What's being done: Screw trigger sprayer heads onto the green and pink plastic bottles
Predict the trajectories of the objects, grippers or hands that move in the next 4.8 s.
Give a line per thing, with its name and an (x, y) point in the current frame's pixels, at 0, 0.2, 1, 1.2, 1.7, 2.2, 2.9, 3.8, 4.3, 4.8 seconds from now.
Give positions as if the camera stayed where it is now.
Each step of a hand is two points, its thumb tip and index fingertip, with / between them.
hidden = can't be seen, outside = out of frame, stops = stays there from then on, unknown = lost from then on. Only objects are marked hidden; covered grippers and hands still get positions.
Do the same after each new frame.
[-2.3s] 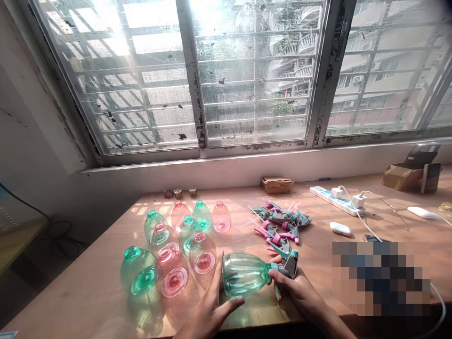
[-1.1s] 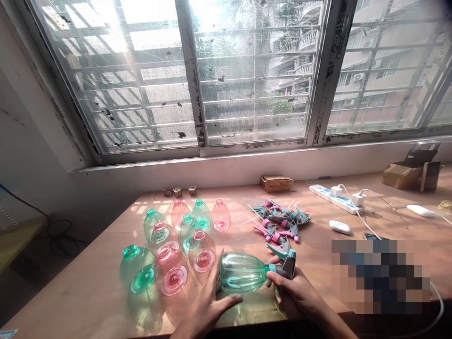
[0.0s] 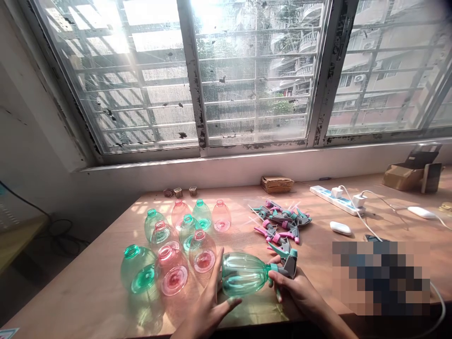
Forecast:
left hand: (240, 299)/(223, 250) (240, 302)/(221, 251) (239, 300)/(225, 256) (239, 303)/(223, 252) (240, 306)/(224, 253) (242, 311)/(227, 252) (241, 309)/(229, 255) (242, 315)/(223, 251) (244, 314)/(225, 252) (241, 309)/(223, 252)

